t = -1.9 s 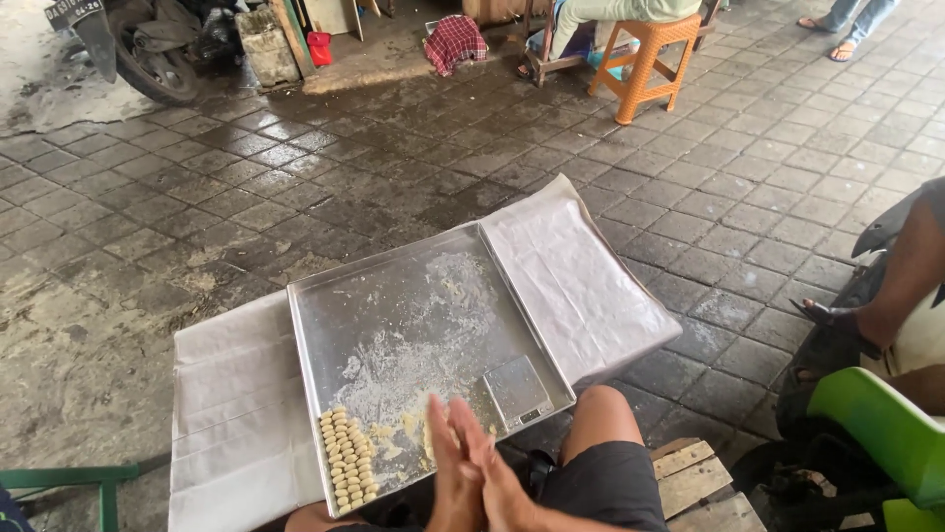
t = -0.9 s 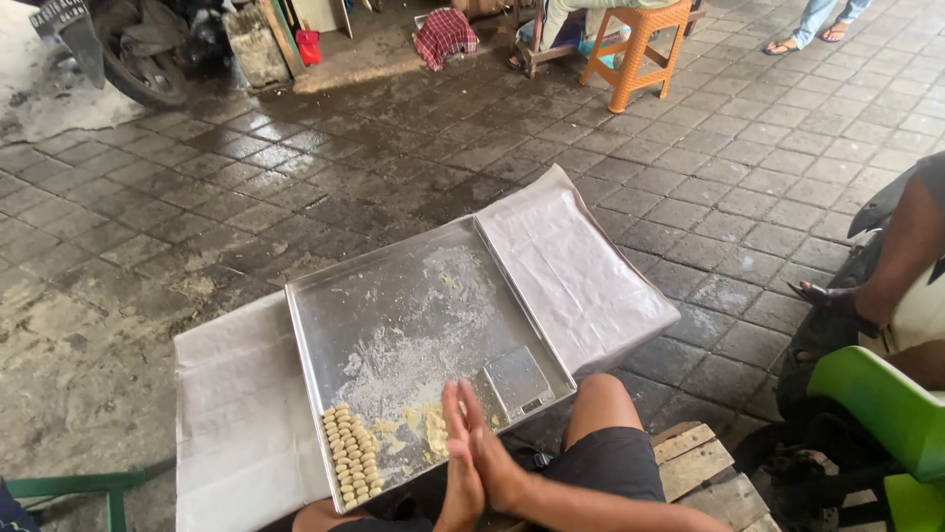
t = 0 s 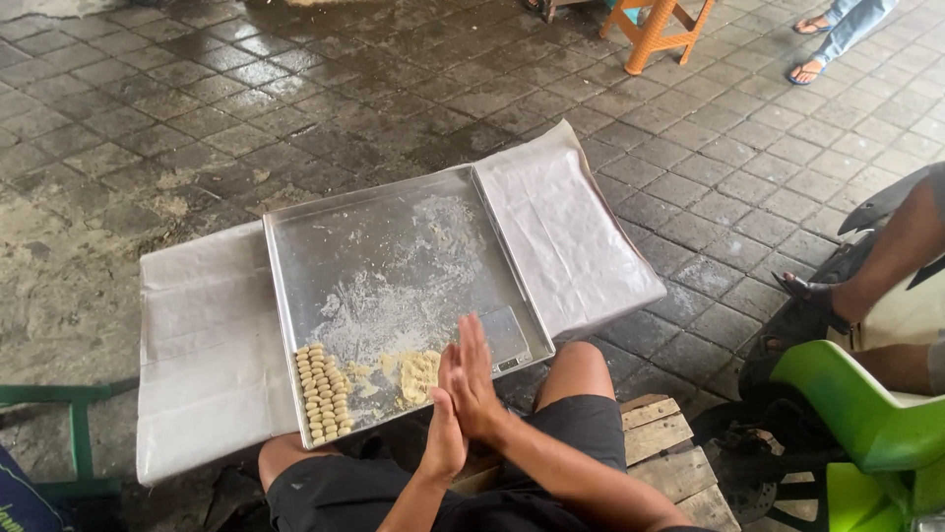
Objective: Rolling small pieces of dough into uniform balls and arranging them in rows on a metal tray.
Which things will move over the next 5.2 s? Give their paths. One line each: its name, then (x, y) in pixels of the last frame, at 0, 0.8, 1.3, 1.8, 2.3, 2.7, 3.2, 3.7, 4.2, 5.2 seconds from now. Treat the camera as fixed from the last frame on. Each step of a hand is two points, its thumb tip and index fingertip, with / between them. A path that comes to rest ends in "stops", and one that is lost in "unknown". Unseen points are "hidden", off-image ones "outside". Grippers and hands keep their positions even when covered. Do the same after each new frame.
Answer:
small rolled dough ball: hidden hidden hidden hidden hidden hidden hidden (429, 408) (437, 389) (447, 360)
left hand: (429, 387)/(449, 347) (435, 381)/(476, 382) (458, 398)/(465, 398) (456, 403)/(459, 405) (454, 403)/(456, 406) (452, 402)/(455, 405) (436, 401)/(445, 397) (436, 409)/(444, 405) (433, 412)/(430, 404) (452, 430)/(451, 422)
right hand: (449, 364)/(462, 315) (466, 430)/(456, 415) (460, 410)/(451, 391) (458, 410)/(451, 395) (462, 410)/(450, 394) (461, 412)/(448, 395) (445, 414)/(437, 395) (445, 416)/(437, 404) (462, 382)/(458, 380) (448, 364)/(445, 359)

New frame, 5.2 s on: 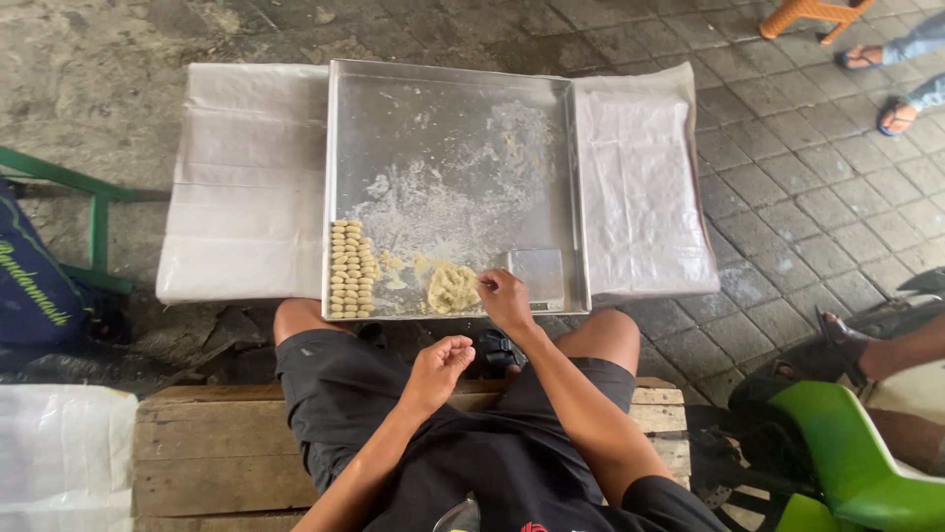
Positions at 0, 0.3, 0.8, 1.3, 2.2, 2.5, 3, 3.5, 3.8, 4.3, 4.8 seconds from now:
small rolled dough ball: (481, 282) (412, 246) (394, 240) (377, 234) (369, 231) stops
left hand: (471, 350)/(472, 342) (425, 356)/(427, 347) (387, 358)/(391, 348) (392, 354)/(396, 343) (740, 395)/(801, 397) (704, 365)/(777, 366) (479, 328)/(484, 320) (443, 320)/(447, 318) (439, 322)/(445, 322) (441, 322)/(443, 319) (454, 309)/(445, 300)
right hand: (479, 285)/(477, 279) (413, 249)/(413, 252) (407, 242)/(400, 243) (380, 232)/(373, 241) (455, 298)/(450, 285) (453, 295)/(452, 283) (445, 294)/(443, 276) (445, 290)/(445, 291) (454, 292)/(447, 288) (452, 291)/(447, 295) (442, 290)/(445, 283)

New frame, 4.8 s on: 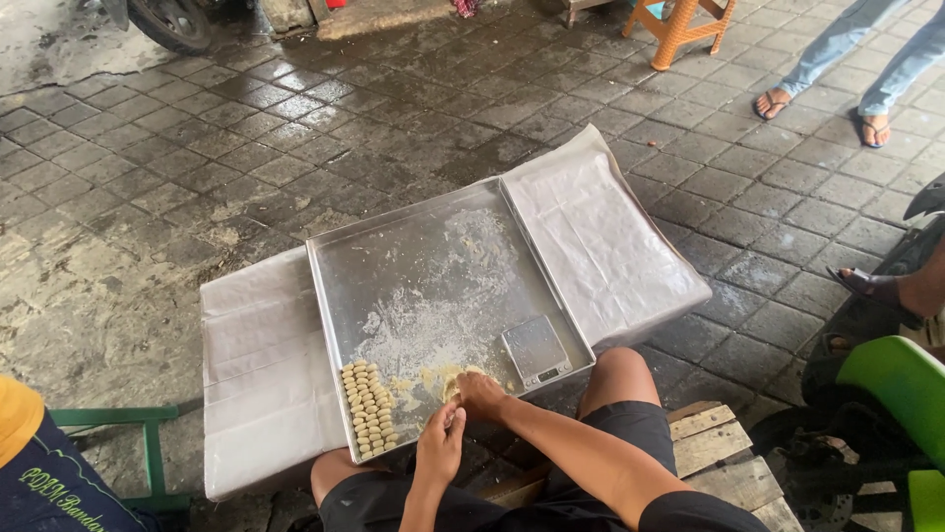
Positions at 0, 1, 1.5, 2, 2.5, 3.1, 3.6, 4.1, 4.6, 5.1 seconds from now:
small pale dough piece: (456, 398) (469, 404) (466, 398) hidden hidden (529, 346) (512, 365) (492, 387) (467, 414) (459, 407)
left hand: (463, 411)/(456, 405) (460, 403)/(460, 397) (464, 406)/(463, 394) (472, 407)/(469, 390) (457, 424)/(453, 407) (456, 431)/(451, 416) (459, 430)/(459, 421) (476, 412)/(486, 407) (468, 414)/(470, 397) (464, 409)/(458, 390)
right hand: (454, 396)/(456, 388) (470, 403)/(467, 403) (469, 405)/(462, 396) (480, 405)/(471, 401) (539, 350)/(537, 347) (536, 348)/(531, 335) (522, 352)/(516, 353) (484, 422)/(476, 406) (476, 413)/(469, 408) (472, 419)/(462, 405)

